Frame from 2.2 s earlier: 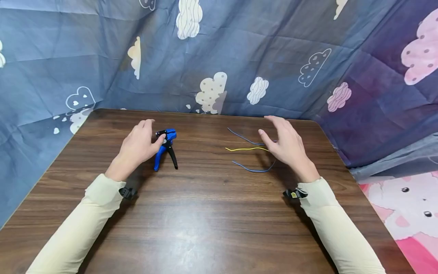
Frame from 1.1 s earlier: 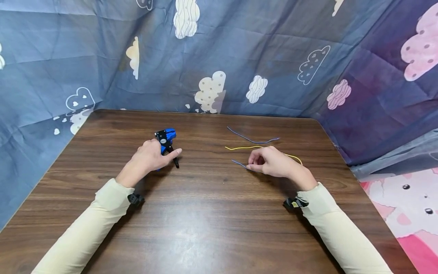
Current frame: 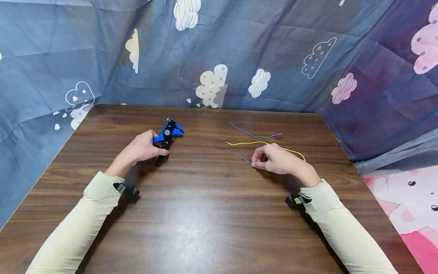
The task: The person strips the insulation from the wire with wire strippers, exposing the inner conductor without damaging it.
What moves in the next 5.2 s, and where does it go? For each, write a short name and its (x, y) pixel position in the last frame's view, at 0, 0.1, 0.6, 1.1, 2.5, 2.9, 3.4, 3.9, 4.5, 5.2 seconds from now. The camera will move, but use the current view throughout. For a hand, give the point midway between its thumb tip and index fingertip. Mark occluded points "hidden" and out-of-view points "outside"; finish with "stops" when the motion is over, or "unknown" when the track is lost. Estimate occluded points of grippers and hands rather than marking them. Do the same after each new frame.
blue and black wire stripper: (166, 134) (167, 134) (166, 116) (169, 113) (189, 133) (193, 142) (192, 145) stops
light blue wire: (250, 162) (250, 162) (249, 157) (251, 152) (242, 129) (240, 128) (239, 127) (238, 131) stops
left hand: (170, 147) (169, 146) (176, 129) (174, 115) (196, 139) (203, 147) (202, 149) (203, 150) stops
right hand: (260, 165) (261, 165) (259, 157) (260, 152) (252, 130) (252, 128) (251, 128) (249, 131) stops

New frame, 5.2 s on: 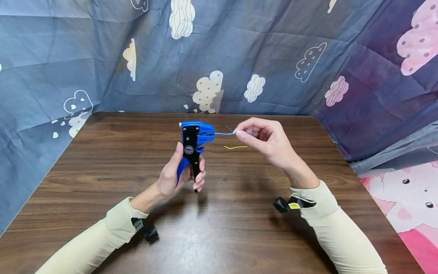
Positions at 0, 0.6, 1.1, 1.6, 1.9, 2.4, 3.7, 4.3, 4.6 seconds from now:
blue and black wire stripper: (189, 151) (189, 150) (189, 151) (189, 150) (188, 150) (192, 154) (195, 157) stops
light blue wire: (233, 133) (232, 132) (232, 133) (232, 134) (229, 136) (232, 133) (232, 137) (232, 142) (233, 143)
left hand: (198, 156) (198, 156) (198, 156) (198, 158) (207, 168) (215, 168) (219, 172) stops
right hand: (245, 134) (243, 133) (242, 135) (241, 135) (239, 137) (242, 134) (241, 139) (242, 145) (242, 147)

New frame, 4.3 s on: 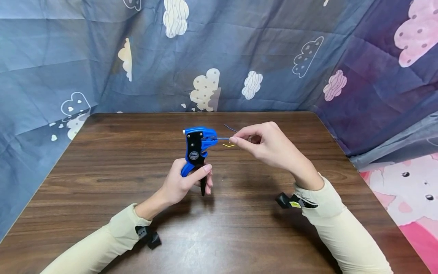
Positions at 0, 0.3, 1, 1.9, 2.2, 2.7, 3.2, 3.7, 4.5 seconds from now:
left hand: (217, 171) (217, 171) (215, 170) (216, 171) (216, 173) (216, 172) (216, 172) (215, 175) (211, 178)

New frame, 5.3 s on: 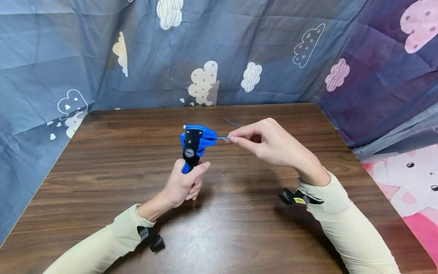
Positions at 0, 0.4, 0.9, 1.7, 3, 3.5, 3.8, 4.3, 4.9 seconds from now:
light blue wire: (227, 139) (231, 136) (233, 134) (235, 135) (235, 139) (235, 141) (234, 141) (232, 140) (232, 136)
left hand: (208, 176) (220, 174) (221, 170) (219, 172) (217, 177) (215, 177) (214, 178) (210, 179) (218, 177)
right hand: (236, 142) (241, 139) (243, 136) (245, 137) (245, 143) (244, 144) (244, 144) (242, 144) (242, 140)

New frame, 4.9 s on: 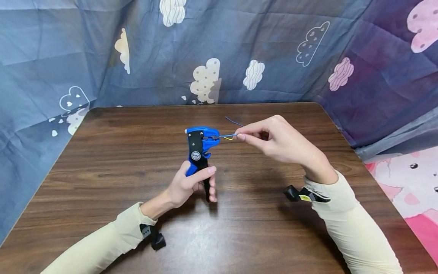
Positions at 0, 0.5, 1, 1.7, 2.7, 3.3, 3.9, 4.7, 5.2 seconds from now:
blue and black wire stripper: (196, 157) (196, 154) (196, 151) (195, 153) (192, 151) (192, 152) (187, 149) (184, 144) (184, 144)
light blue wire: (235, 135) (240, 129) (239, 128) (239, 130) (240, 130) (240, 131) (239, 132) (242, 139) (242, 148)
left hand: (219, 176) (223, 167) (220, 164) (218, 168) (213, 167) (213, 168) (206, 165) (209, 158) (209, 157)
right hand: (244, 139) (251, 131) (251, 129) (250, 131) (251, 132) (251, 132) (251, 131) (252, 139) (251, 149)

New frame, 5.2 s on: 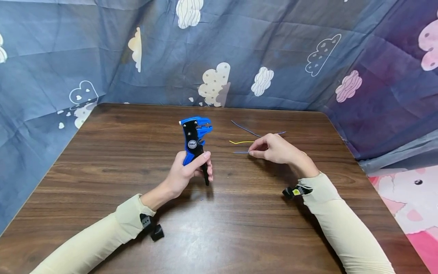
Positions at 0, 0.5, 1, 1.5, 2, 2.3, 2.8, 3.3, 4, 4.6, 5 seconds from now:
blue and black wire stripper: (192, 145) (193, 146) (196, 148) (198, 149) stops
yellow wire: (252, 142) (252, 142) (252, 142) (253, 143) (258, 144) (259, 135) (260, 126) (265, 127) (263, 128) (265, 127) (262, 129)
left hand: (216, 160) (217, 160) (219, 163) (220, 164) (221, 165) stops
right hand: (257, 154) (258, 158) (261, 144) (263, 144) (266, 144) (268, 135) (265, 126) (259, 128) (257, 129) (256, 129) (254, 131)

